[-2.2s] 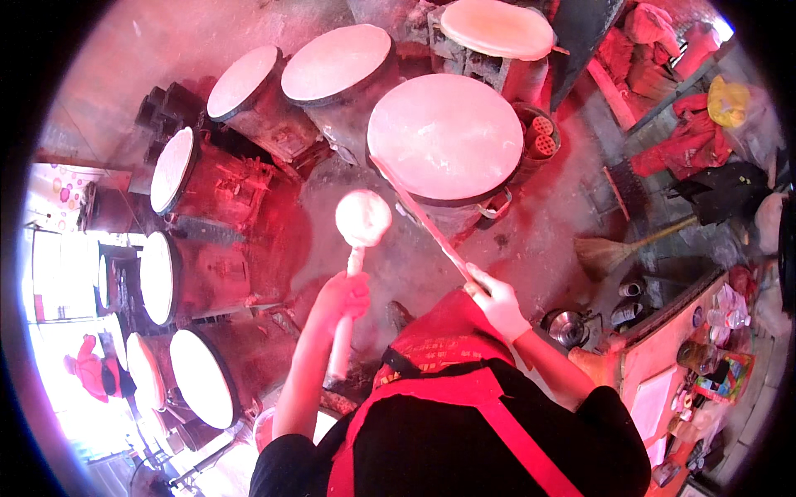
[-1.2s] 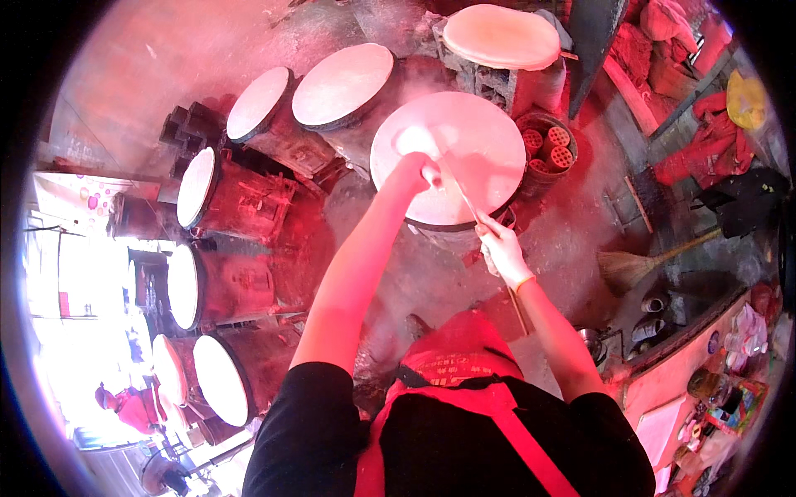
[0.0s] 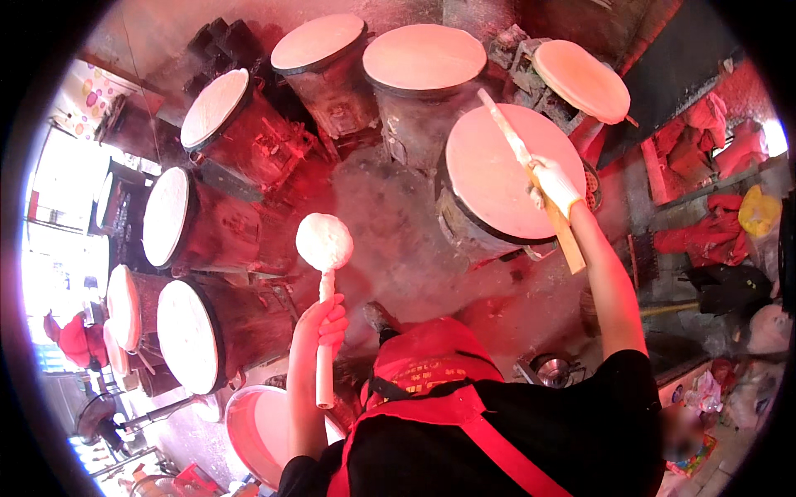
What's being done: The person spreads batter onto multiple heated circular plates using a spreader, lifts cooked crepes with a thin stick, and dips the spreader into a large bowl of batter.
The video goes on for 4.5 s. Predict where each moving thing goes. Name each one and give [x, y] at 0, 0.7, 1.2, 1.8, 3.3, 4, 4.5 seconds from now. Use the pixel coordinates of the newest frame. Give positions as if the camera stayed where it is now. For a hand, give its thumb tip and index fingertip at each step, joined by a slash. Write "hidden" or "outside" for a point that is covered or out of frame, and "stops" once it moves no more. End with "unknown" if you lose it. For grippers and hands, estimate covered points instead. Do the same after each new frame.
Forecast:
metal ladle with white handle: [327, 281] [245, 267] [191, 290] [166, 268] [136, 213] [141, 317] [138, 352]
long flat wooden spreader stick: [532, 174] [407, 220] [250, 181] [242, 171] [167, 74] [63, 241] [133, 273]
large thin round crepe: [214, 108] [214, 108] [214, 108] [214, 108] [201, 86] [99, 262] [127, 313]
left hand: [327, 299]/[341, 296] [248, 280]/[257, 277] [199, 298]/[202, 293] [167, 277]/[171, 266] [138, 214]/[143, 208] [144, 308]/[148, 310] [139, 351]/[140, 344]
right hand: [533, 161]/[524, 163] [427, 237]/[425, 234] [261, 182]/[264, 180] [255, 178]/[250, 169] [193, 82]/[196, 83] [73, 248]/[74, 251] [133, 281]/[134, 281]

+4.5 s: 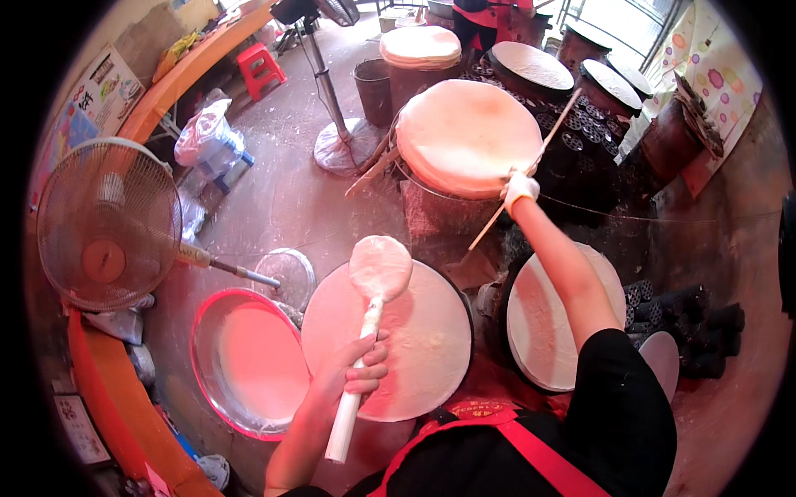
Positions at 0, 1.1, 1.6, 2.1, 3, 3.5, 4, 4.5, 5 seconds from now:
metal ladle with white handle: [372, 317] [688, 394] [662, 392] [694, 388] [582, 427] [571, 440] [564, 456] [562, 462] [573, 452]
long flat wooden spreader stick: [529, 170] [685, 421] [638, 442] [643, 433] [634, 433] [640, 431] [643, 415] [639, 410] [630, 445]
left hand: [372, 336]/[387, 334] [676, 405]/[682, 393] [653, 405]/[654, 396] [691, 398]/[685, 395] [577, 442]/[565, 456] [570, 440]/[567, 454] [566, 459]/[566, 464] [563, 465]/[564, 469] [571, 460]/[568, 463]
right hand: [516, 166]/[516, 169] [666, 459]/[680, 445] [619, 462]/[632, 451] [638, 439]/[647, 433] [631, 436]/[639, 428] [638, 441]/[644, 427] [645, 435]/[644, 423] [643, 427]/[642, 416] [631, 457]/[630, 446]

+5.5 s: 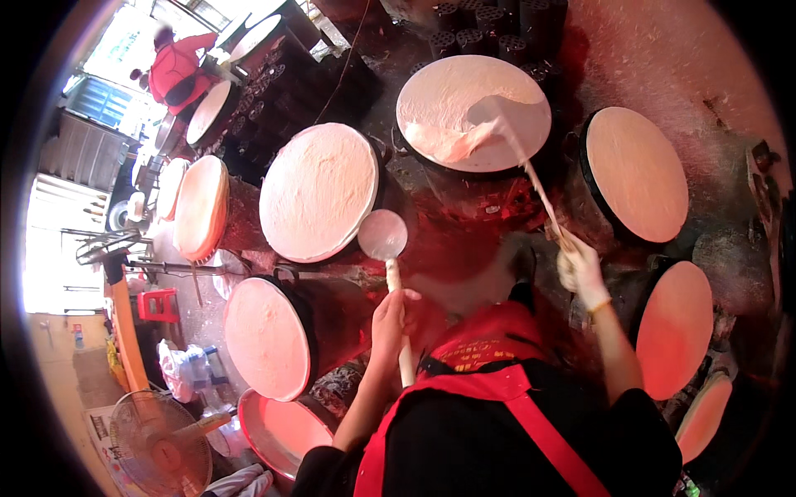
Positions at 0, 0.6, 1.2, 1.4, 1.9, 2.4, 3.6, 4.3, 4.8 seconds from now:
metal ladle with white handle: [393, 276] [350, 353] [395, 301] [419, 286] [456, 261] [434, 259] [464, 162] [395, 283] [348, 365]
long flat wooden spreader stick: [545, 205] [427, 184] [503, 191] [533, 172] [554, 126] [534, 151] [528, 184] [548, 192] [379, 225]
left hand: [398, 290]/[416, 298] [360, 363]/[372, 363] [404, 313]/[420, 316] [423, 294]/[441, 297] [460, 269]/[475, 267] [450, 275]/[455, 272] [476, 175]/[475, 176] [411, 291]/[411, 295] [361, 369]/[363, 367]
right hand: [561, 238]/[552, 225] [429, 190]/[428, 182] [516, 210]/[509, 199] [544, 188]/[534, 183] [561, 129]/[552, 126] [535, 158]/[535, 146] [537, 204]/[534, 192] [540, 207]/[541, 192] [405, 243]/[404, 232]

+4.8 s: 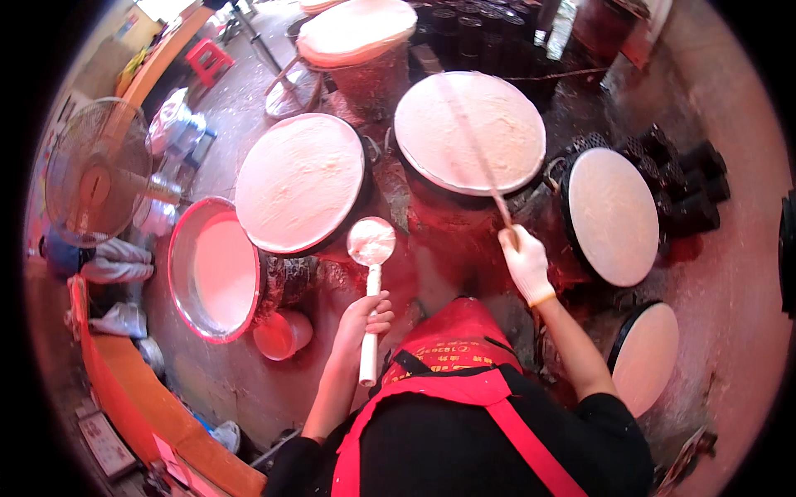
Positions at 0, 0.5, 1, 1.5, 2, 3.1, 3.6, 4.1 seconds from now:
metal ladle with white handle: [373, 281] [317, 320] [310, 326] [282, 345] [220, 365] [202, 309] [212, 283] [200, 285]
long flat wooden spreader stick: [501, 209] [450, 199] [445, 107] outside [255, 246] [252, 14] [424, 6] [439, 31]
large thin round crepe: [470, 132] [470, 132] [462, 117] [394, 31] [293, 174] [264, 81] [353, 29] [354, 30]
large thin round crepe: [300, 183] [300, 183] [300, 183] [300, 183] [300, 183] [287, 78] [364, 37] hidden
left hand: [382, 295]/[384, 295] [322, 331]/[331, 322] [311, 341]/[319, 328] [288, 360]/[296, 345] [227, 373]/[232, 364] [204, 315]/[211, 308] [208, 295]/[217, 279] [194, 304]/[204, 286]
right hand: [505, 241]/[510, 233] [497, 197]/[495, 186] [497, 101]/[500, 96] [361, 4]/outside [280, 225]/[285, 225] [256, 22]/[268, 19] [412, 11]/[416, 17] [432, 34]/[431, 41]

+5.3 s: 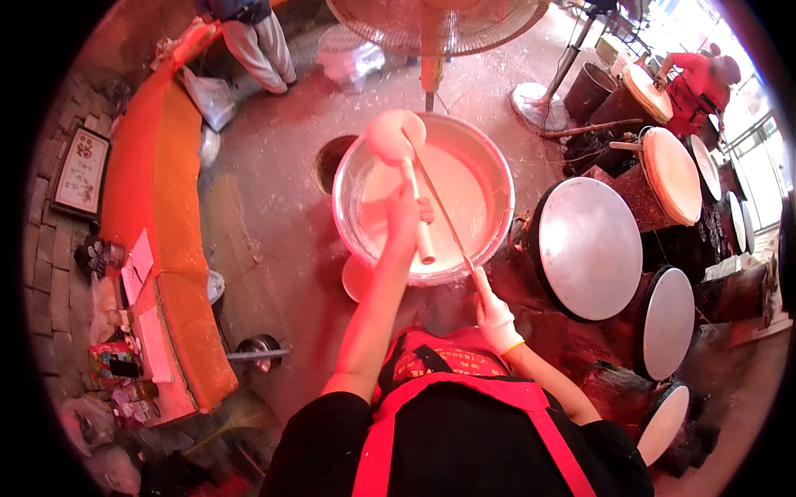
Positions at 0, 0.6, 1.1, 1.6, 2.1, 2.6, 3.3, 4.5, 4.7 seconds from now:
metal ladle with white handle: [408, 174] [404, 155] [625, 211] [637, 239] [588, 223] [464, 262] [465, 285] [469, 337] [471, 351]
long flat wooden spreader stick: [463, 252] [519, 218] [654, 256] [611, 320] [592, 311] [588, 312] [590, 295] [606, 279] [617, 271]
left hand: [410, 178]/[420, 181] [405, 144]/[407, 159] [603, 226]/[606, 208] [636, 253]/[629, 245] [584, 248]/[577, 250] [470, 284]/[465, 289] [473, 304]/[470, 310] [486, 351]/[483, 347] [488, 363]/[484, 357]
right hand: [481, 300]/[485, 269] [528, 275]/[537, 249] [646, 295]/[656, 269] [593, 347]/[608, 335] [589, 313]/[594, 306] [584, 317]/[593, 309] [597, 292]/[600, 282] [619, 292]/[611, 280] [626, 292]/[618, 281]

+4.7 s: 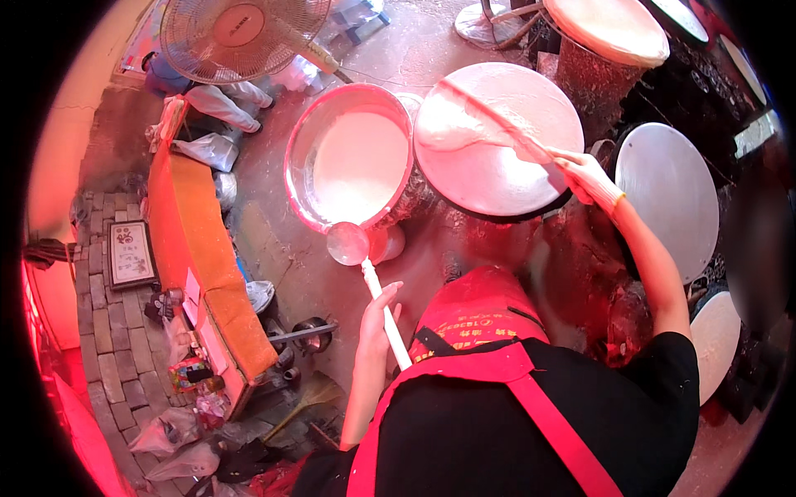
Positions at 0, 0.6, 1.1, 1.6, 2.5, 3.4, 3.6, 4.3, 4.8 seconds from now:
metal ladle with white handle: [372, 278] [368, 227] [308, 262] [325, 255] [396, 256] [424, 208] [449, 200] [389, 202] [712, 195]
long flat wooden spreader stick: [537, 147] [540, 266] [431, 147] [462, 206] [550, 212] [535, 231] [523, 236] [496, 293] [638, 299]
left hand: [392, 287]/[397, 283] [379, 245]/[385, 244] [321, 279]/[327, 279] [337, 273]/[344, 273] [410, 280]/[417, 282] [431, 224]/[426, 228] [458, 217]/[455, 217] [390, 203]/[391, 212] [713, 195]/[712, 199]
right hand: [562, 168]/[550, 159] [551, 300]/[548, 285] [425, 151]/[432, 144] [464, 203]/[463, 195] [550, 224]/[546, 210] [540, 257]/[545, 240] [521, 260]/[525, 244] [491, 319]/[504, 302] [639, 315]/[640, 300]

